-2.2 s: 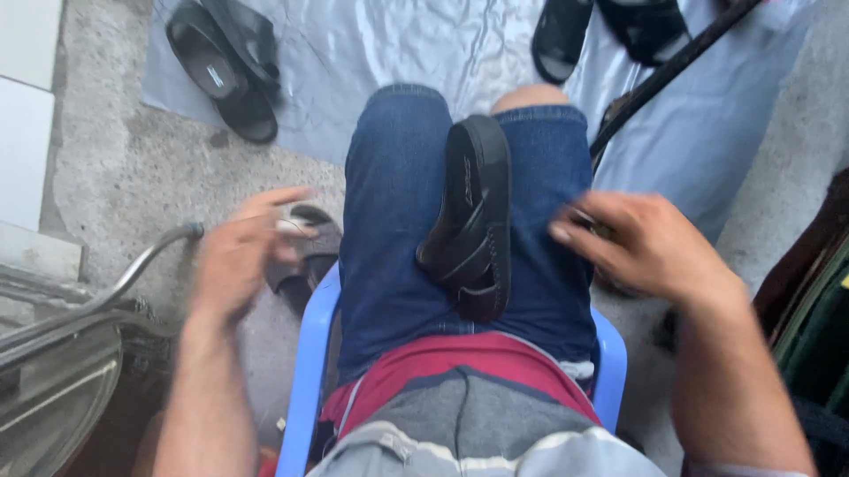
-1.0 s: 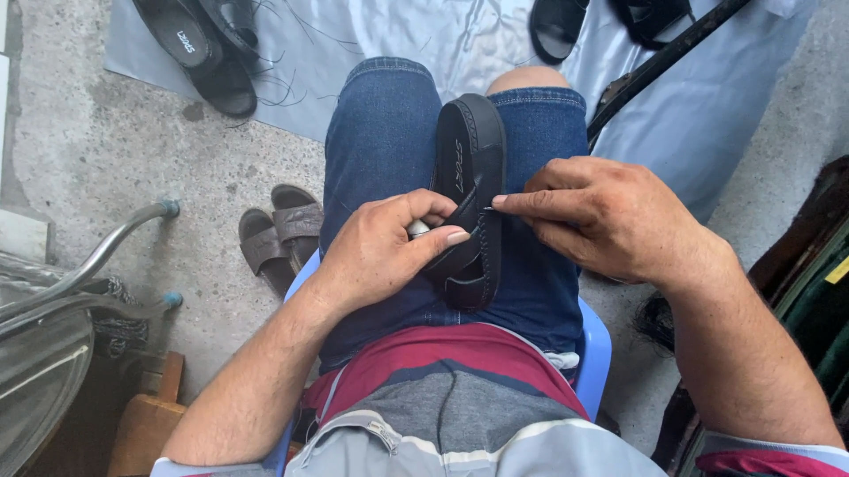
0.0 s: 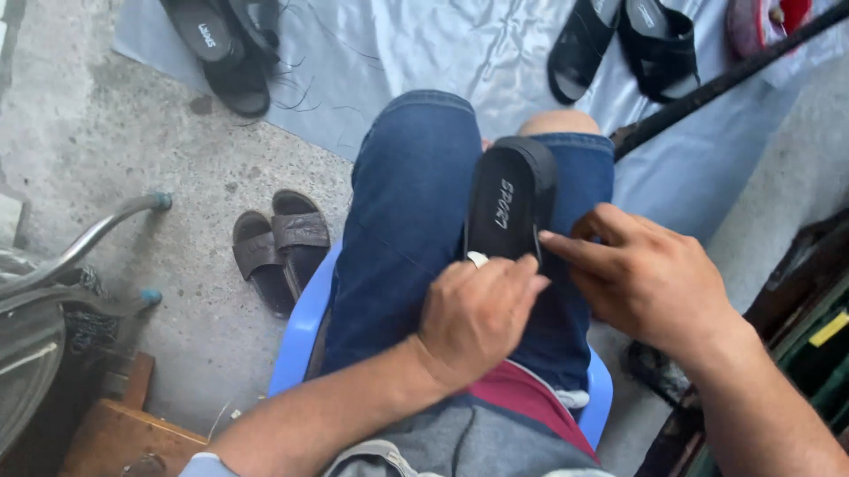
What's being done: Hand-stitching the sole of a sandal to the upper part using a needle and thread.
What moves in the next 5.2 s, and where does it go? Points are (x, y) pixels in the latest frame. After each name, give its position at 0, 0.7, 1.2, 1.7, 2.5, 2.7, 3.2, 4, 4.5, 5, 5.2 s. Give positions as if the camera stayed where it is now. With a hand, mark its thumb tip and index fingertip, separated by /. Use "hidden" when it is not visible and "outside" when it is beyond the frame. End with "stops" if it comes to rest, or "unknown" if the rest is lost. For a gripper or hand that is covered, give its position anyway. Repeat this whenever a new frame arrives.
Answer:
black cross-strap sandal: (508, 225) (498, 219) (497, 221) (495, 224) (512, 227) (510, 231) (509, 243) (518, 237) (516, 246) (508, 257) (514, 256)
stitching awl with metal needle: (544, 241) (530, 241) (527, 247) (510, 255) (529, 245) (530, 243) (653, 244) (544, 260) (566, 260) (589, 260) (598, 260)
left hand: (545, 280)/(535, 264) (528, 274)/(516, 263) (521, 277)/(508, 274) (506, 282)/(496, 281) (484, 254)/(499, 248) (482, 242)/(490, 213) (486, 253)/(537, 230) (521, 285)/(526, 277) (516, 284)/(523, 279) (462, 267)/(477, 233) (465, 279)/(468, 281)
right hand: (575, 264)/(545, 239) (553, 247)/(533, 237) (548, 252)/(529, 243) (532, 256)/(521, 249) (547, 265)/(531, 240) (541, 262)/(532, 237) (629, 277)/(590, 225) (552, 271)/(559, 259) (613, 314)/(594, 311) (601, 256)/(626, 230) (562, 245)/(561, 241)

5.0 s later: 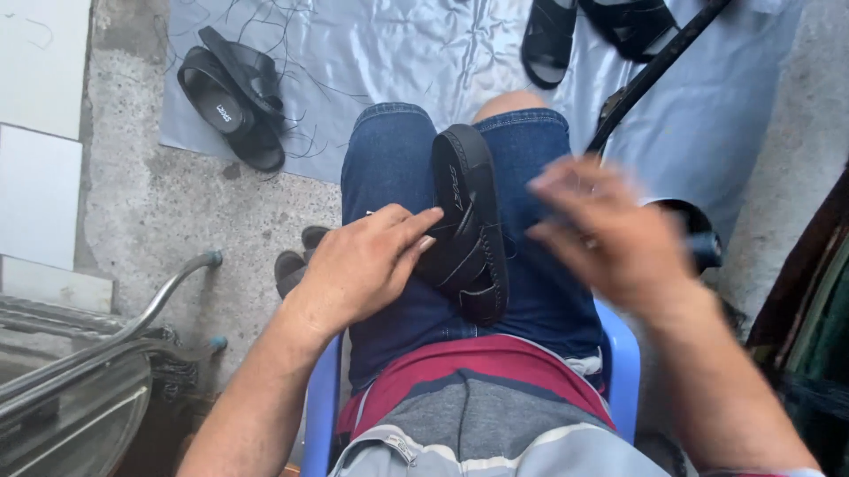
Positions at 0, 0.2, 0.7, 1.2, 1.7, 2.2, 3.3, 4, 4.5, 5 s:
stitching awl with metal needle: (542, 212) (551, 210) (550, 206) (521, 178) (483, 218) hidden (485, 218) (587, 224) (512, 218) (527, 209)
thin black thread: hidden hidden (447, 212) hidden hidden hidden hidden (521, 213) hidden hidden
left hand: (427, 242)/(438, 211) (418, 246)/(429, 250) (443, 234)/(458, 213) (297, 201)/(305, 228) (462, 248)/(455, 238) (472, 249)/(465, 243) (447, 227)/(454, 203) (494, 223)/(498, 211) (490, 251)/(488, 244) (434, 249)/(446, 211)
right hand: (557, 208)/(565, 176) (514, 204)/(513, 201) (505, 199)/(504, 195) (540, 227)/(513, 179) (519, 229)/(480, 212) (513, 233)/(489, 213) (498, 236)/(485, 215) (564, 251)/(539, 170) (510, 227)/(513, 209) (715, 127)/(696, 117)

